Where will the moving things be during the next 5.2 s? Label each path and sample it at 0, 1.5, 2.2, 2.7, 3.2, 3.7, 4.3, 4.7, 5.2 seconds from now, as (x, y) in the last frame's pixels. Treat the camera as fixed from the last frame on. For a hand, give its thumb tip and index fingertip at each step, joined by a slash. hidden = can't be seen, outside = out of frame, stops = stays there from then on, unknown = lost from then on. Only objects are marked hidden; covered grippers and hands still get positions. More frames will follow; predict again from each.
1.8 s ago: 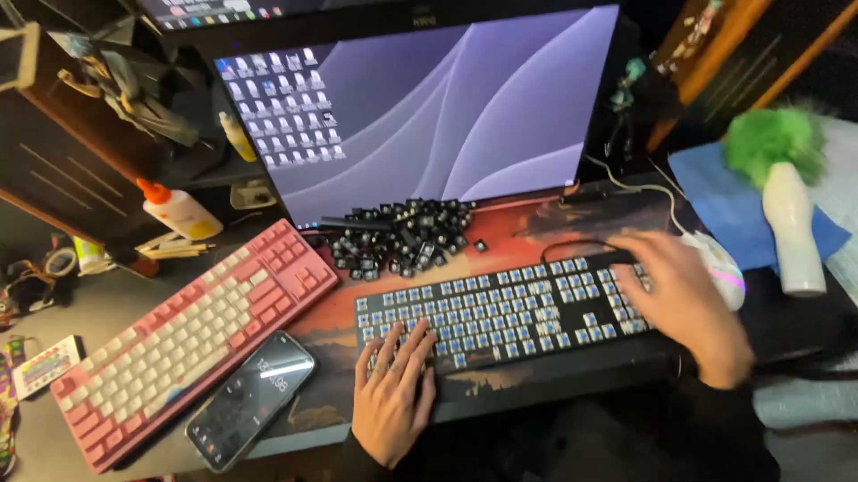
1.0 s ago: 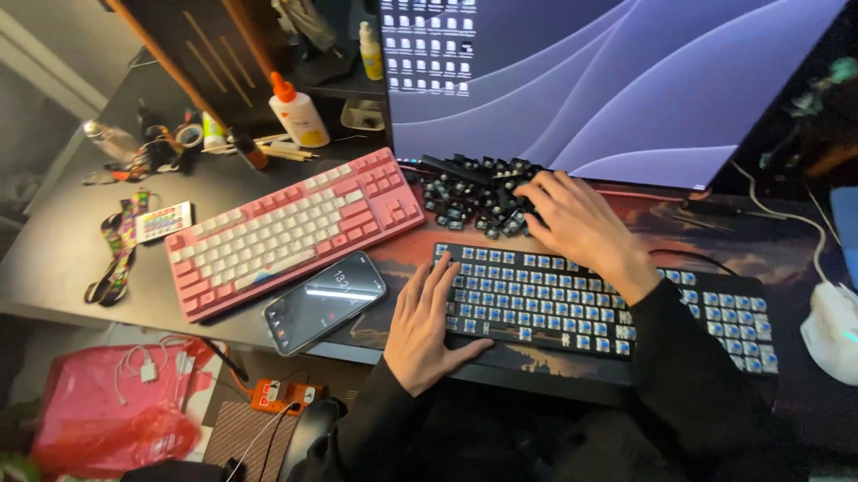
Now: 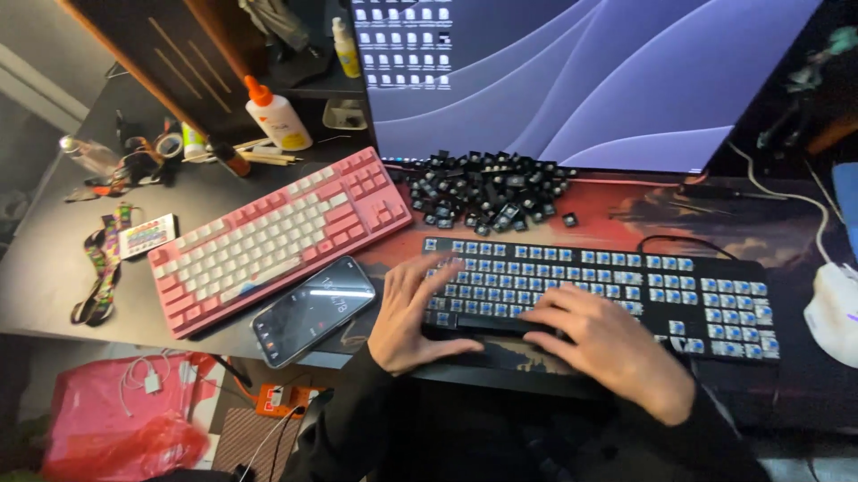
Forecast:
black spacebar keycap: (504, 325) (521, 324) (522, 323) (523, 325) (526, 323) (528, 322) (528, 320) (530, 322) (538, 322)
white wired gaming mouse: (835, 313) (835, 313) (835, 313) (835, 313) (849, 305) (849, 306) (848, 306) (852, 312) outside
left hand: (482, 348)/(460, 266) (492, 329)/(490, 314) (491, 323)/(491, 315) (490, 326)/(488, 318) (478, 322)/(514, 312) (477, 323)/(511, 310) (492, 333)/(512, 312) (493, 334)/(514, 315) (489, 330)/(517, 317)
right hand: (530, 340)/(520, 317) (541, 338)/(539, 323) (542, 338)/(543, 323) (591, 326)/(587, 310) (822, 315)/(848, 276) (825, 321)/(842, 285) (823, 319)/(835, 286) (843, 322)/outside (565, 340)/(555, 318)

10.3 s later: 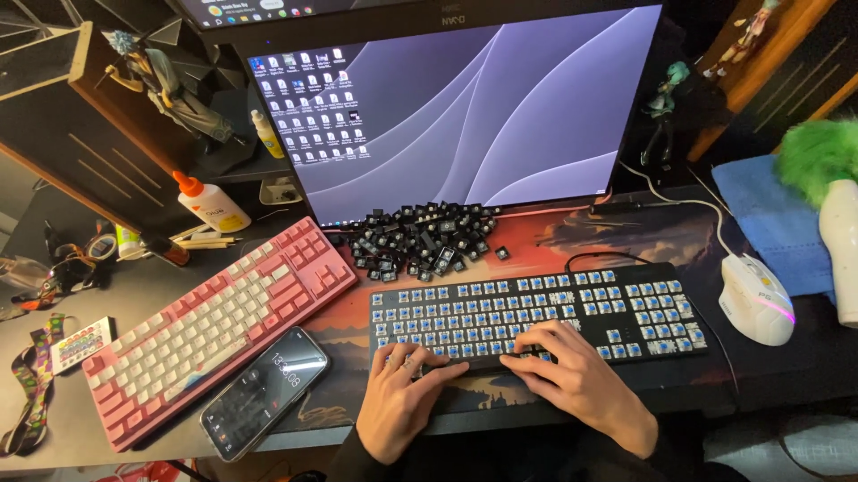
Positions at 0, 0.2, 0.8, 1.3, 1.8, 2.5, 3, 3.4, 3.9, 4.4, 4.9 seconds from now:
small black screwdriver: (619, 208) (619, 208) (619, 208) (619, 208) (619, 208) (619, 208) (619, 208) (607, 211) (572, 197) (525, 241) (516, 249)
left hand: (447, 376)/(464, 360) (446, 375)/(464, 360) (448, 370)/(451, 349) (443, 379)/(447, 356) (444, 375)/(445, 364) (499, 395)/(491, 351) (497, 397)/(490, 349) (518, 412)/(505, 356) (489, 387)/(450, 284) (474, 386)/(441, 278) (478, 390)/(443, 282)
right hand: (517, 374)/(502, 361) (516, 375)/(501, 361) (515, 365)/(499, 345) (513, 373)/(500, 354) (510, 373)/(498, 357) (628, 305)/(625, 325) (647, 267)/(638, 243) (621, 208)/(599, 195) (573, 215)/(562, 180) (531, 236)/(520, 208) (525, 247)/(510, 220)

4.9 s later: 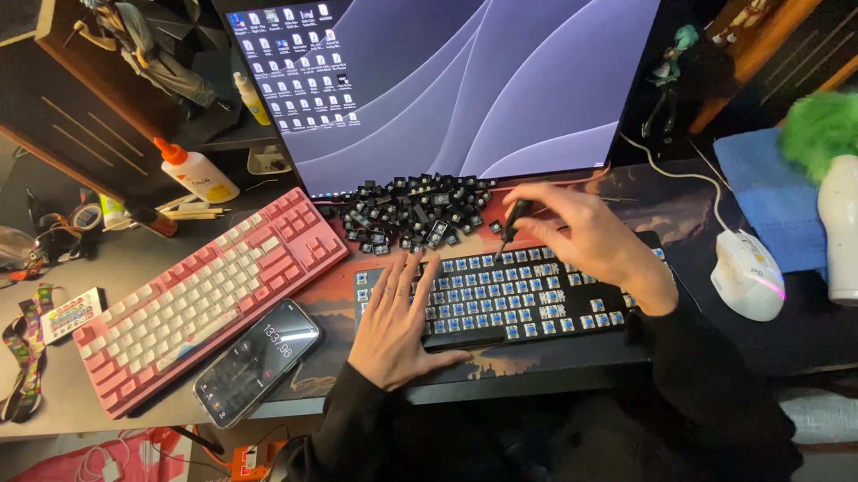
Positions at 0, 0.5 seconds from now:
small black screwdriver: (509, 225) (494, 252)
left hand: (469, 365)/(436, 258) (399, 323)/(393, 297)
right hand: (519, 223)/(504, 195) (464, 236)/(510, 229)

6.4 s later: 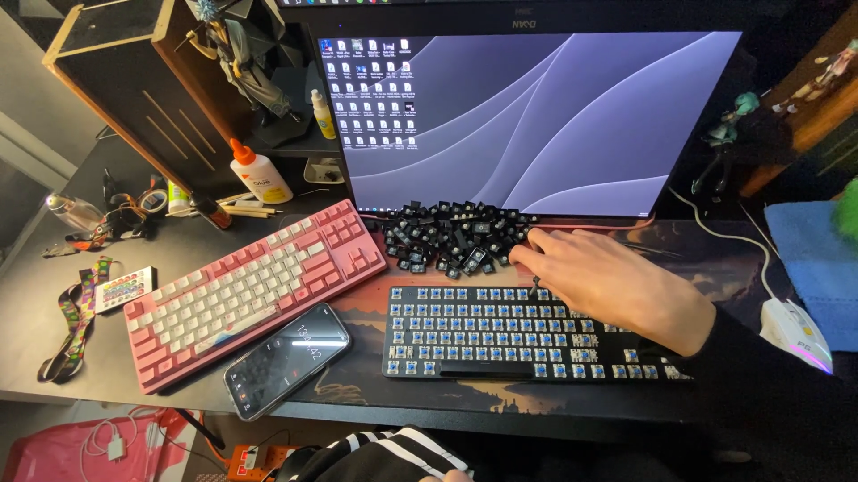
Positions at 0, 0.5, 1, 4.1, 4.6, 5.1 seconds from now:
right hand: (547, 282)/(524, 265) (547, 283)/(524, 265) (562, 273)/(513, 253) (566, 281)/(525, 252) (556, 283)/(522, 253) (556, 276)/(512, 263)

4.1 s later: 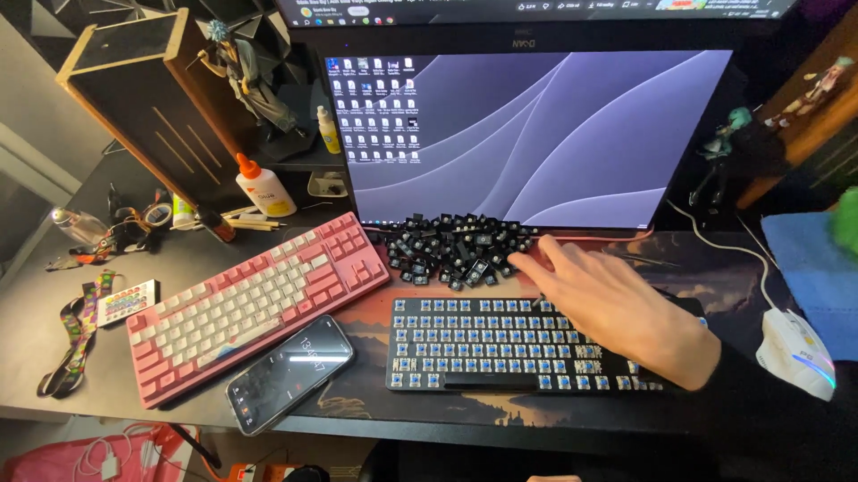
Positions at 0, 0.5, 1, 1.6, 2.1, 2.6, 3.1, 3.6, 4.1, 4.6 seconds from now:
small black screwdriver: (540, 297) (540, 297) (534, 299) (526, 289) (473, 292) (475, 293) (475, 296) (475, 299) hidden hidden
right hand: (568, 291)/(527, 263) (558, 292)/(523, 264) (558, 286)/(515, 274) (539, 291)/(522, 269) (472, 294)/(469, 273) (476, 291)/(462, 270) (476, 281)/(466, 271) (481, 284)/(454, 257) (466, 288)/(442, 255) (475, 280)/(440, 258)

